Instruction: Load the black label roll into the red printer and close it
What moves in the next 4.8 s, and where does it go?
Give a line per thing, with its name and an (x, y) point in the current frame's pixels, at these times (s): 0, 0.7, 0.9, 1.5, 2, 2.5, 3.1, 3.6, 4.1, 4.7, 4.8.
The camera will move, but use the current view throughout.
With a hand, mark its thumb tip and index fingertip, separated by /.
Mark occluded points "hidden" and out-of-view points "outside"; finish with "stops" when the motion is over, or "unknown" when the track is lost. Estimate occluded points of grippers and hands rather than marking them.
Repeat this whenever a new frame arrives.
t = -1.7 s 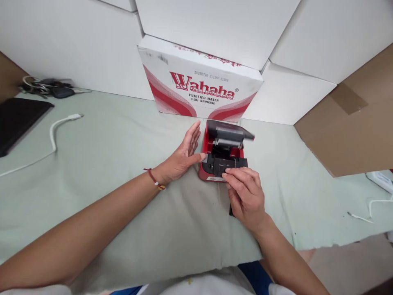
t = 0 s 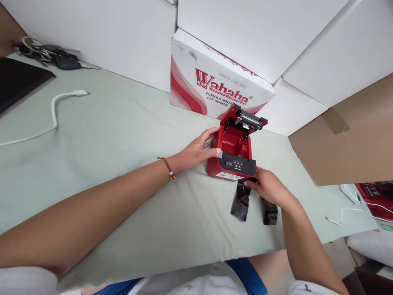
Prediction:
red printer with black hinged lid: (233, 150) (228, 151) (227, 151) (234, 149) (242, 152) (238, 149) (233, 149) stops
black label roll with white core: (270, 212) (270, 212) (270, 212) (270, 212) (270, 212) (270, 212) (270, 212) (270, 212) (270, 212) (266, 196) (266, 200)
black label roll with white core: (242, 197) (234, 156) (233, 155) (241, 157) (249, 158) (244, 160) (239, 150) (236, 155) (252, 192) (258, 172) (258, 172)
left hand: (223, 151)/(225, 128) (223, 150)/(224, 129) (224, 151)/(225, 129) (223, 134)/(222, 120) (224, 125)/(237, 128) (222, 152)/(225, 150) (221, 152)/(223, 128) stops
right hand: (246, 183)/(239, 179) (234, 143)/(232, 140) (235, 143)/(230, 137) (242, 179)/(237, 165) (243, 184)/(240, 166) (242, 184)/(240, 168) (244, 180)/(239, 170) (234, 150)/(229, 146) (262, 179)/(258, 178) (266, 183)/(259, 179) (269, 187)/(262, 183)

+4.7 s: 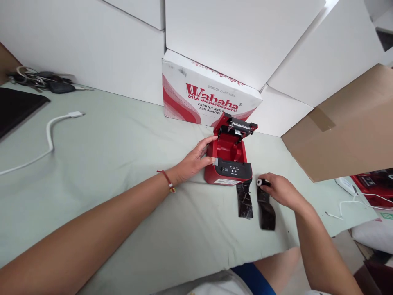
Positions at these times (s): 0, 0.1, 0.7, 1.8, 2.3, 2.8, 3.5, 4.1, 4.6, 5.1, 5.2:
black label roll with white core: (265, 198) (265, 202) (238, 170) (233, 157) (233, 168) (235, 165) (236, 168) (232, 157) (234, 164) (273, 184) (271, 192)
left hand: (216, 160)/(220, 137) (216, 160)/(220, 137) (217, 160)/(219, 136) (222, 117)/(224, 111) (210, 160)/(223, 155) (224, 155)/(225, 137) (223, 161)/(218, 159) (219, 161)/(214, 130) (219, 160)/(218, 133) stops
right hand: (264, 185)/(257, 181) (267, 189)/(260, 185) (229, 151)/(222, 150) (235, 184)/(231, 172) (239, 186)/(233, 175) (240, 186)/(235, 174) (240, 185)/(235, 174) (241, 185)/(234, 175) (231, 154)/(226, 151) (275, 172)/(268, 167) (274, 179)/(268, 177)

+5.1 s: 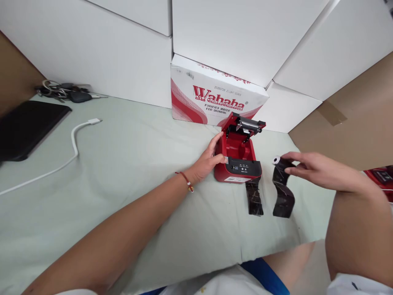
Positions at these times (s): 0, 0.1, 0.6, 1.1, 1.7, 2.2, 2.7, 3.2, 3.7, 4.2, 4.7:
black label roll with white core: (282, 180) (280, 188) (277, 191) stops
black label roll with white core: (254, 197) (254, 197) (262, 203) (241, 157) (237, 157) (241, 157) (243, 162) (243, 164) (239, 156) (242, 157) (275, 176)
left hand: (227, 159)/(225, 132) (227, 159)/(225, 132) (227, 159)/(226, 132) (228, 158)/(226, 132) (227, 158)/(227, 132) (228, 119)/(234, 118) (229, 150)/(236, 153) (231, 156)/(228, 130) (232, 159)/(226, 128) (229, 158)/(227, 132) (229, 158)/(228, 133)
right hand: (283, 168)/(276, 163) (282, 175)/(276, 173) (262, 194)/(250, 188) (242, 149)/(236, 145) (244, 178)/(237, 167) (247, 182)/(238, 169) (248, 182)/(242, 169) (248, 183)/(242, 170) (250, 180)/(242, 172) (239, 151)/(233, 146) (279, 169)/(275, 160)

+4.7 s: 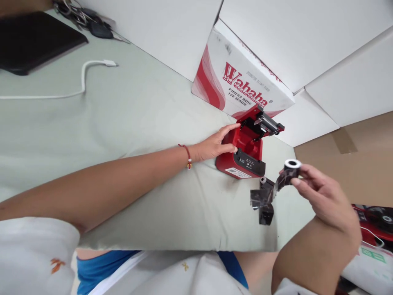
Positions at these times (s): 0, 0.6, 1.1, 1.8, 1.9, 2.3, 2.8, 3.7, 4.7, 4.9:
red printer with black hinged lid: (243, 147) (246, 146) (245, 146) (240, 149) (240, 149) (243, 147) (252, 145) (250, 149) (243, 147) (243, 147)
black label roll with white core: (266, 208) (266, 195) (289, 185) (252, 161) (251, 160) (243, 152) (248, 150) (245, 162) (246, 157) (247, 158)
black label roll with white core: (279, 180) (244, 191) stops
left hand: (237, 150)/(242, 125) (237, 149)/(242, 125) (236, 149)/(242, 124) (237, 150)/(240, 124) (237, 150)/(240, 124) (236, 149)/(241, 125) (255, 100)/(259, 104) (236, 152)/(241, 118) (233, 149)/(239, 124) (235, 149)/(239, 124)
right hand: (284, 176)/(280, 167) (271, 181)/(265, 177) (295, 179)/(287, 167) (245, 143)/(236, 138) (244, 143)/(235, 137) (247, 171)/(244, 159) (244, 177)/(247, 161) (249, 181)/(248, 168) (245, 146)/(244, 140) (244, 148)/(242, 144)

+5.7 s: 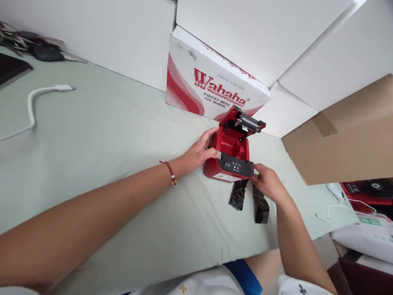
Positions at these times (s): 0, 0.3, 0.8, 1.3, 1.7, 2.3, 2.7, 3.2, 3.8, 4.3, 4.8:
black label roll with white core: (260, 204) (260, 204) (260, 204) (260, 204) (260, 204) (260, 204) (260, 204) (260, 204) (260, 204) (260, 204) (257, 193)
black label roll with white core: (239, 193) (257, 194) (234, 157) (228, 154) (230, 154) (230, 164) (231, 164) (233, 155) (233, 157) (269, 180) (239, 197)
left hand: (218, 155)/(221, 129) (219, 154)/(221, 130) (220, 154)/(222, 130) (220, 155)/(221, 130) (220, 130)/(222, 116) (218, 150)/(230, 149) (223, 153)/(227, 131) (221, 155)/(217, 124) (222, 154)/(221, 127) stops
right hand: (249, 174)/(246, 169) (260, 187)/(253, 181) (235, 148)/(229, 140) (233, 178)/(230, 166) (233, 180)/(229, 168) (238, 182)/(235, 169) (239, 181)/(235, 170) (245, 180)/(239, 171) (229, 150)/(226, 145) (274, 171)/(271, 165) (262, 176)/(255, 173)

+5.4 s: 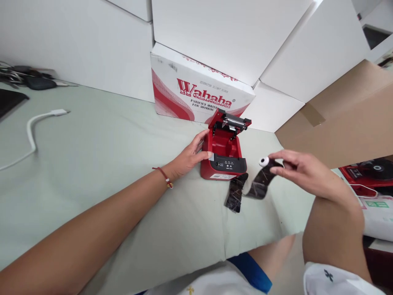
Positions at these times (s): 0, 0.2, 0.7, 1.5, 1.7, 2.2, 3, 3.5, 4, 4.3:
black label roll with white core: (265, 173) (235, 157) (229, 160) (222, 153) (224, 152) (227, 161) (225, 153) (224, 158) (260, 173) (258, 195)
left hand: (213, 153)/(212, 129) (213, 154)/(211, 129) (213, 154)/(211, 130) (213, 153)/(209, 125) (215, 123)/(214, 107) (208, 149)/(216, 148) (214, 157)/(209, 127) (212, 156)/(212, 130) stops
right hand: (266, 166)/(260, 161) (238, 149)/(232, 144) (221, 148)/(215, 145) (224, 176)/(221, 164) (226, 176)/(221, 165) (227, 179)/(220, 166) (230, 177)/(223, 167) (223, 151)/(220, 149) (253, 164)/(251, 155) (242, 171)/(238, 167)

